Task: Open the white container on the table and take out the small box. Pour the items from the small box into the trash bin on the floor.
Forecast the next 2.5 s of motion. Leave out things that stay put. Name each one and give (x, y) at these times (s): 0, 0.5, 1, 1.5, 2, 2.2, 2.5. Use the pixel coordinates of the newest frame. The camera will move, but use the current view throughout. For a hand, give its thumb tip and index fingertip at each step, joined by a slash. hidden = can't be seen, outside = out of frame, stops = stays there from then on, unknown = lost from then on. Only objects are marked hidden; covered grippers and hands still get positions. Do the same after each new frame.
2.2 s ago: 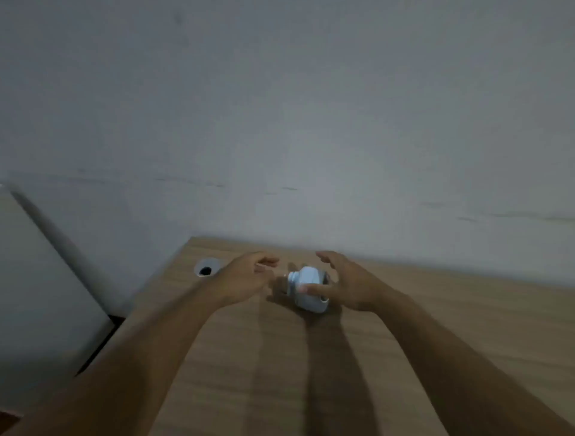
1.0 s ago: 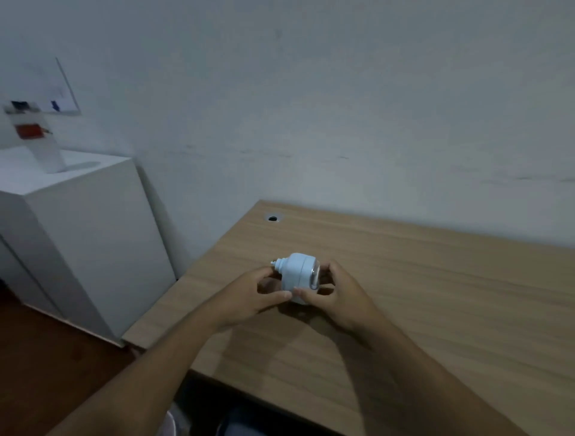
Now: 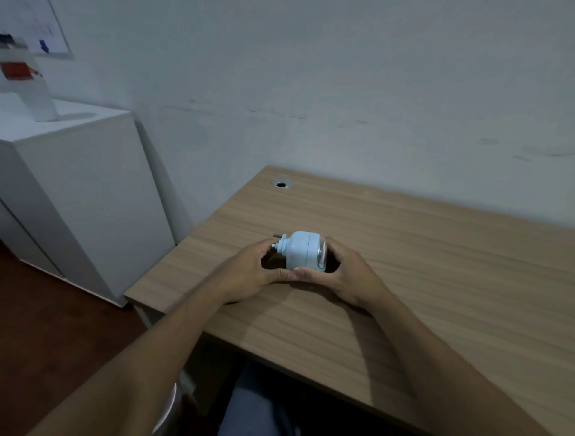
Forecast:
pale blue-white pencil sharpener body: (305, 252) (311, 249) (319, 244) (319, 244) (315, 251) stops
small pale blue shavings drawer: hidden (283, 257) (270, 251) (267, 239) (271, 202) (256, 197) (196, 203)
left hand: (301, 274)/(294, 241) (283, 268)/(278, 243) (261, 263)/(259, 240) (258, 245)/(258, 226) (260, 210)/(259, 189) (245, 205)/(243, 184) (184, 215)/(182, 190)
right hand: (297, 271)/(303, 241) (305, 266)/(311, 240) (310, 261)/(318, 237) (309, 263)/(320, 237) (297, 205)/(302, 177) (272, 210)/(274, 188) (206, 215)/(214, 194)

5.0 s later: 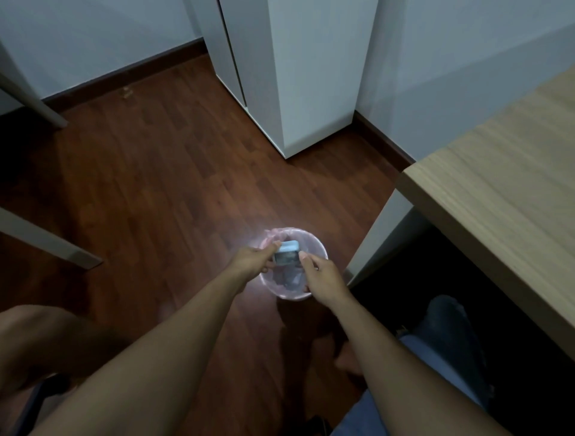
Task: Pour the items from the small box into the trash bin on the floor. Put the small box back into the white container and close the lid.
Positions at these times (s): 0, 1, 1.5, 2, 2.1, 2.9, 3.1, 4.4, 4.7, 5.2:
small pale blue shavings drawer: (287, 251) (289, 256) (280, 242) (260, 142) (264, 106) outside outside outside hidden hidden
left hand: (277, 243)/(272, 260) (282, 254)/(277, 254) (266, 261)/(267, 230) (245, 163)/(242, 126) (248, 128)/(246, 85) outside outside outside outside unknown
right hand: (302, 253)/(292, 259) (300, 244)/(298, 259) (281, 260)/(293, 241) (262, 161)/(287, 130) (264, 120)/(296, 89) unknown

